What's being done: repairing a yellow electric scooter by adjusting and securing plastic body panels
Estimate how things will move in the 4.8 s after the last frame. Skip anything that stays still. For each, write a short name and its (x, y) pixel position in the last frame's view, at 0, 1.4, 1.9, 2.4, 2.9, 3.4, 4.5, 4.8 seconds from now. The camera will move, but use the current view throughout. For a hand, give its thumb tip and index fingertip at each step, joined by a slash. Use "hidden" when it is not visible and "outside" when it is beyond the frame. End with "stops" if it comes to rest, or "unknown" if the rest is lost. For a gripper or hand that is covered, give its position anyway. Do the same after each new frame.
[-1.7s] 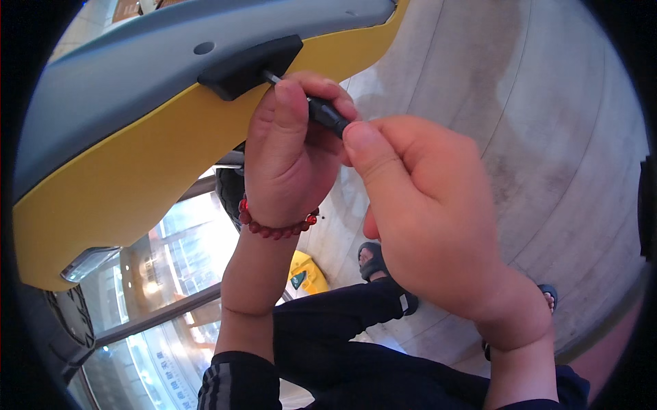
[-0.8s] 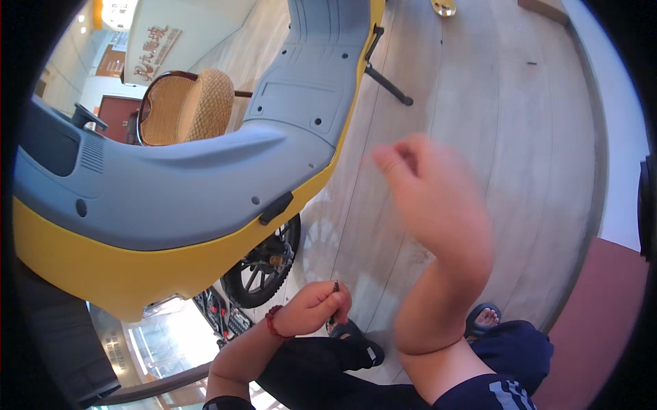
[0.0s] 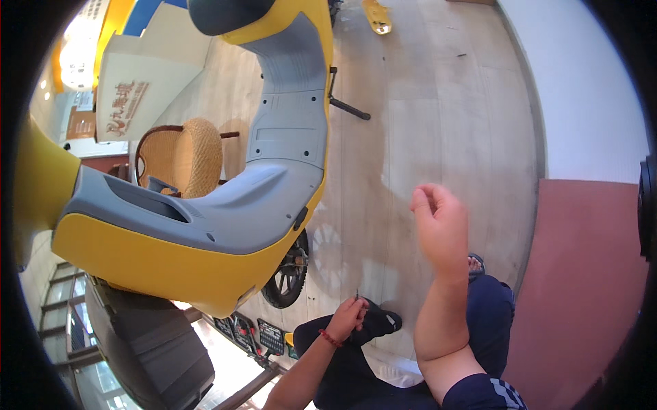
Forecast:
black L-shaped socket wrench with screwdriver bit: (358, 305) hidden hidden (293, 397) (262, 391) (247, 384) (126, 252) (124, 233)
left hand: (363, 301)/(369, 307) (314, 395)/(323, 393) (295, 396)/(304, 393) (291, 400)/(300, 399) (260, 392)/(267, 391) (246, 384)/(252, 385) (121, 245)/(123, 245) (122, 216)/(126, 220)
right hand: (420, 189)/(420, 191) (477, 319)/(481, 321) (426, 355)/(434, 351) (413, 319)/(426, 312) (347, 350)/(357, 347) (301, 337)/(315, 330) (129, 262)/(135, 268) (121, 240)/(126, 246)

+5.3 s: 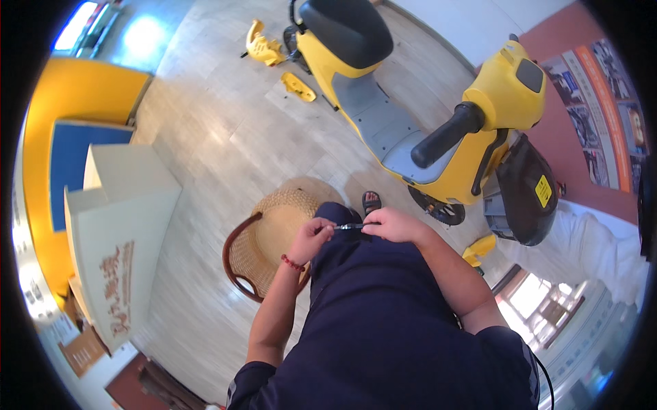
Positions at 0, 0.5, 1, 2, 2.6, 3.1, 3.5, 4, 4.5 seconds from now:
black L-shaped socket wrench with screwdriver bit: (357, 225) (333, 177) (342, 169) (354, 159) (394, 165) (390, 196) stops
left hand: (330, 230)/(335, 229) (321, 180)/(328, 175) (325, 165)/(329, 163) (351, 166)/(346, 167) (391, 171)/(388, 172) (386, 197)/(385, 195) (388, 200)/(386, 198) (388, 201)/(385, 198) (391, 197)/(388, 194)
right hand: (364, 230)/(365, 230) (331, 183)/(335, 187) (362, 201)/(360, 205) (387, 211)/(388, 213) (497, 148)/(500, 144) (505, 106)/(503, 123) (518, 105)/(513, 124) (509, 101)/(504, 114) (499, 98)/(500, 113)

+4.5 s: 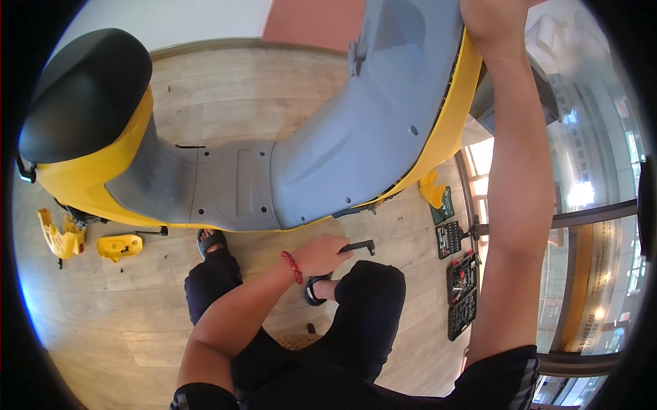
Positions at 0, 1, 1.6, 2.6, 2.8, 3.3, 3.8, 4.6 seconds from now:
black L-shaped socket wrench with screwdriver bit: (354, 247) (446, 79) (446, 60) hidden hidden hidden (317, 97) hidden
left hand: (352, 254)/(340, 253) (450, 104)/(422, 76) (454, 85)/(419, 75) (334, 91)/(328, 92) (322, 89)/(320, 95) (322, 93)/(319, 99) (323, 99)/(321, 106) (316, 95)/(311, 103)
right hand: outside outside (518, 15)/(504, 16) (431, 169)/(445, 159) (418, 169)/(439, 159) (428, 170)/(442, 160) (448, 166)/(451, 155) (424, 168)/(429, 151)

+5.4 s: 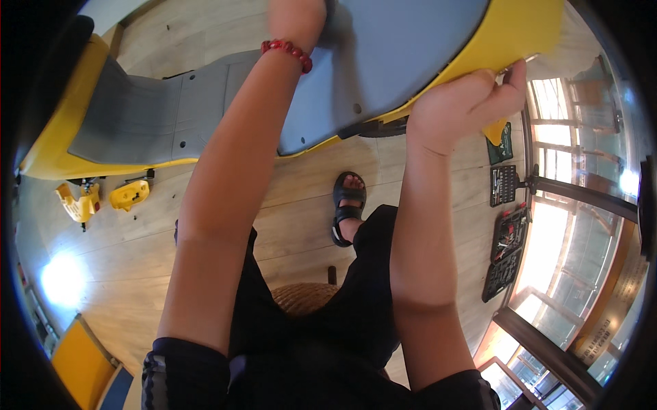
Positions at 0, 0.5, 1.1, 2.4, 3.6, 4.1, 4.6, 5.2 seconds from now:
black L-shaped socket wrench with screwdriver bit: hidden (307, 155) (351, 198) (358, 168) (363, 156) (357, 154) (358, 163) (364, 169)
left hand: outside (330, 185)/(339, 191) (339, 202)/(347, 193) (350, 132)/(362, 137) (348, 126)/(365, 138) (349, 135)/(360, 140) (357, 134)/(360, 139) (365, 142)/(369, 145)
right hand: (485, 71)/(516, 65) (442, 104)/(460, 85) (359, 213)/(356, 196) (358, 185)/(358, 183) (364, 176)/(357, 182) (357, 171)/(342, 185) (359, 174)/(351, 181) (380, 180)/(363, 188)

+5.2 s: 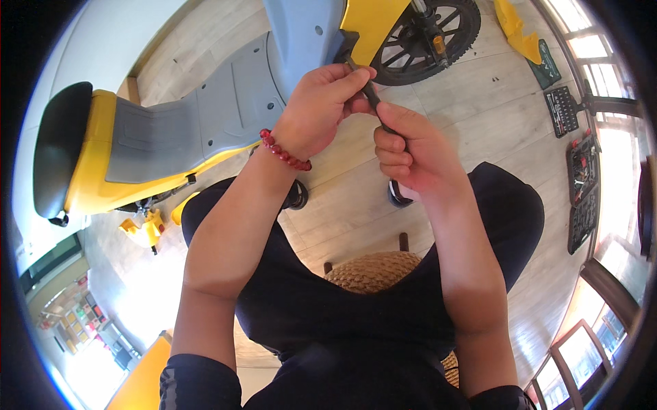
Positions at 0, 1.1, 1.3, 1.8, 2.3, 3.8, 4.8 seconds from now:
black L-shaped socket wrench with screwdriver bit: (372, 97) (378, 93) (375, 93) (376, 104) (370, 109) (385, 113) (377, 113)
right hand: (390, 101)/(372, 116) (397, 100)/(372, 117) (370, 119)/(390, 115) (372, 129)/(385, 131) (403, 113)/(386, 118) (395, 130)/(369, 142) (402, 129)/(376, 149)

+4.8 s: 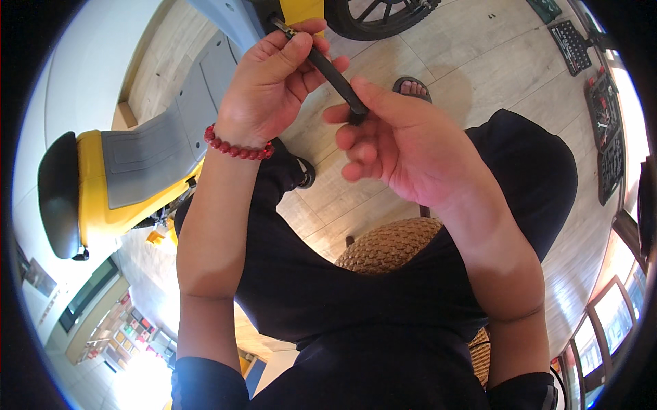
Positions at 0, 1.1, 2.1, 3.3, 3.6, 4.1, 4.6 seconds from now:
black L-shaped socket wrench with screwdriver bit: (330, 72) (331, 73) (327, 68) (337, 59) (333, 62) (336, 68) (338, 62)
right hand: (361, 83)/(336, 115) (355, 85)/(334, 116) (335, 96)/(360, 97) (357, 65)/(365, 44) (349, 76)/(328, 88) (360, 67)/(343, 91) (364, 70)/(338, 78)

